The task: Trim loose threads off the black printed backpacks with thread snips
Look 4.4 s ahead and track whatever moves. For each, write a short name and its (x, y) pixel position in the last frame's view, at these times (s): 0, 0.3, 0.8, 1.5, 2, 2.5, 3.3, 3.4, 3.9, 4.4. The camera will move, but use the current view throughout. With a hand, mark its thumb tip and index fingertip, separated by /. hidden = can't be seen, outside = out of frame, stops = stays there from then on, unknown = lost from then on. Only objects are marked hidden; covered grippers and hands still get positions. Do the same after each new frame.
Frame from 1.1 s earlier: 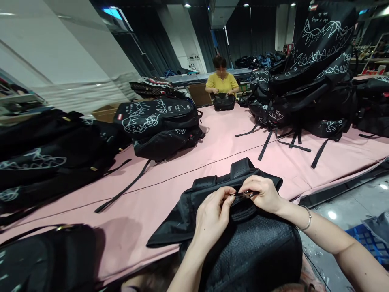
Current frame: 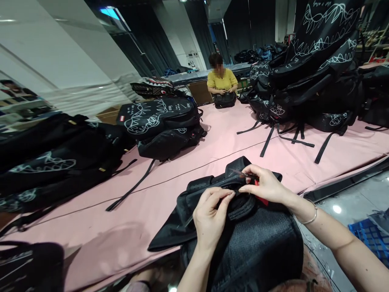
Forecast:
thread snips with red ribbon: (249, 178) (246, 184) (237, 190) (244, 183) (242, 189) (237, 191) (245, 189) stops
left hand: (231, 195)/(232, 194) (221, 194)/(221, 198) (220, 194)/(220, 198) (202, 193)/(211, 201) (225, 196)/(224, 198) (219, 195)/(219, 200) (221, 203)/(223, 195) (227, 207)/(229, 201) (223, 201)/(227, 205) (234, 204)/(233, 207)
right hand: (241, 189)/(241, 179) (248, 185)/(246, 185) (239, 190)/(240, 190) (246, 181)/(244, 183) (246, 188)/(245, 188) (238, 192)/(238, 191) (237, 201)/(236, 198) stops

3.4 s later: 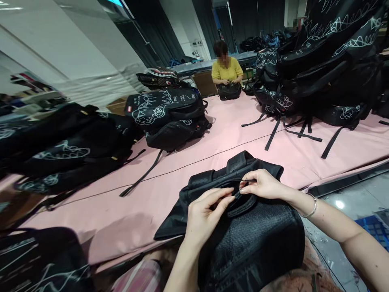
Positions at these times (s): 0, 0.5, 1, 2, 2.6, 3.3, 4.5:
black backpack with white scribble print: (242, 221) (241, 222) (241, 223) (229, 231) (205, 244) (189, 255) (184, 261)
thread snips with red ribbon: (248, 182) (246, 181) (248, 183) (239, 184) (218, 198) (201, 214) (198, 212)
left hand: (231, 199)/(233, 192) (228, 192)/(231, 197) (239, 196)/(237, 199) (215, 202)/(220, 202) (192, 214)/(203, 218) (182, 223)/(192, 229) (175, 231)/(188, 234)
right hand: (240, 193)/(240, 192) (239, 191)/(239, 191) (241, 192)/(240, 193) (239, 189)/(235, 182) (220, 200)/(214, 197) (200, 217)/(197, 212) (199, 219)/(196, 211)

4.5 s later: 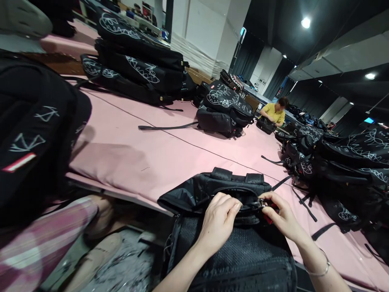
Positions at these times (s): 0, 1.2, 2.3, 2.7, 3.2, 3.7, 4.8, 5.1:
black backpack with white scribble print: (232, 234) (238, 239) (245, 237) stops
thread snips with red ribbon: (261, 204) (268, 251) (285, 234) (275, 252) (278, 244) (291, 227) (282, 245) (279, 246)
left hand: (240, 204)/(241, 214) (247, 229)/(252, 228) (258, 237)/(265, 240) (259, 232)/(260, 235) (260, 231)/(261, 239) (261, 233)/(262, 242) stops
right hand: (261, 209)/(258, 201) (265, 234)/(260, 234) (283, 237)/(279, 224) (273, 233)/(272, 241) (275, 239)/(273, 229) (288, 227)/(286, 221) (283, 251)/(282, 248) (280, 254)/(280, 248)

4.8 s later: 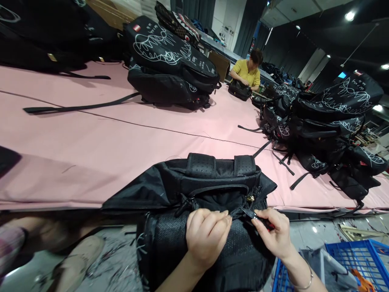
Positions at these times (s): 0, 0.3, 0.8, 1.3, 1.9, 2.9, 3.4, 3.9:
black backpack with white scribble print: (207, 223) (207, 224) (208, 223) (211, 222) (215, 218) (223, 218) (223, 215) (226, 216)
thread snips with red ribbon: (254, 217) (251, 219) (247, 221) (262, 207) (262, 208) (268, 205) (259, 180) (276, 181)
left hand: (229, 213)/(230, 223) (229, 213)/(231, 222) (229, 215)/(230, 222) (237, 216)/(244, 215) (243, 219)/(248, 220) (238, 215)/(243, 211) (238, 209)/(240, 207) (237, 209)/(241, 206)
right hand: (255, 222)/(254, 219) (252, 226)/(252, 220) (248, 227)/(247, 221) (255, 210)/(253, 211) (256, 210)/(258, 221) (264, 204)/(260, 209) (251, 180)/(252, 184) (270, 181)/(264, 184)

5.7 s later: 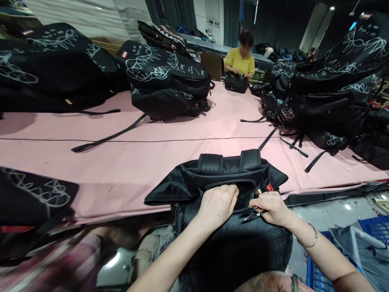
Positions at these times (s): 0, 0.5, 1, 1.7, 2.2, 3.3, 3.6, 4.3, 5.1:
black backpack with white scribble print: (231, 221) (231, 218) (231, 215) (233, 213) (225, 214) (223, 210) (222, 204) (226, 206) (223, 205)
thread snips with red ribbon: (254, 213) (258, 195) (259, 184) (261, 169) (241, 162) (239, 157) (243, 155) (252, 161) (228, 161)
left hand: (237, 192)/(236, 196) (228, 196)/(232, 198) (228, 194)/(232, 195) (218, 204)/(225, 205) (215, 179)/(216, 171) (229, 182)/(228, 185) (229, 179)/(236, 172) (234, 187)/(241, 183) (232, 194)/(242, 180)
right hand: (259, 205)/(250, 208) (255, 203)/(255, 193) (241, 198)/(245, 193) (259, 176)/(257, 169) (240, 165)/(241, 169) (231, 163)/(235, 165) (232, 168)/(235, 164) (240, 164)/(239, 161) (226, 164)/(221, 160)

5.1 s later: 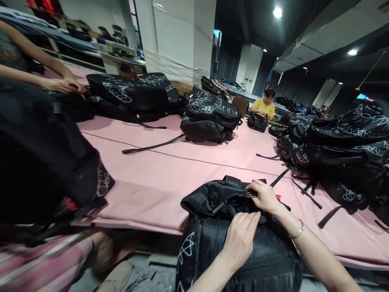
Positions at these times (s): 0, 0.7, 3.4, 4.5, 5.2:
black backpack with white scribble print: (240, 238) (236, 230) (233, 217) (240, 226) hidden
thread snips with red ribbon: (250, 193) (260, 173) (270, 220) (214, 249) hidden
left hand: (252, 227)/(262, 215) (241, 225)/(257, 211) (224, 166)/(220, 165) (212, 198)/(210, 201) unknown
right hand: (249, 195)/(245, 190) (255, 176)/(252, 178) (265, 218)/(260, 217) (218, 252)/(206, 244) unknown

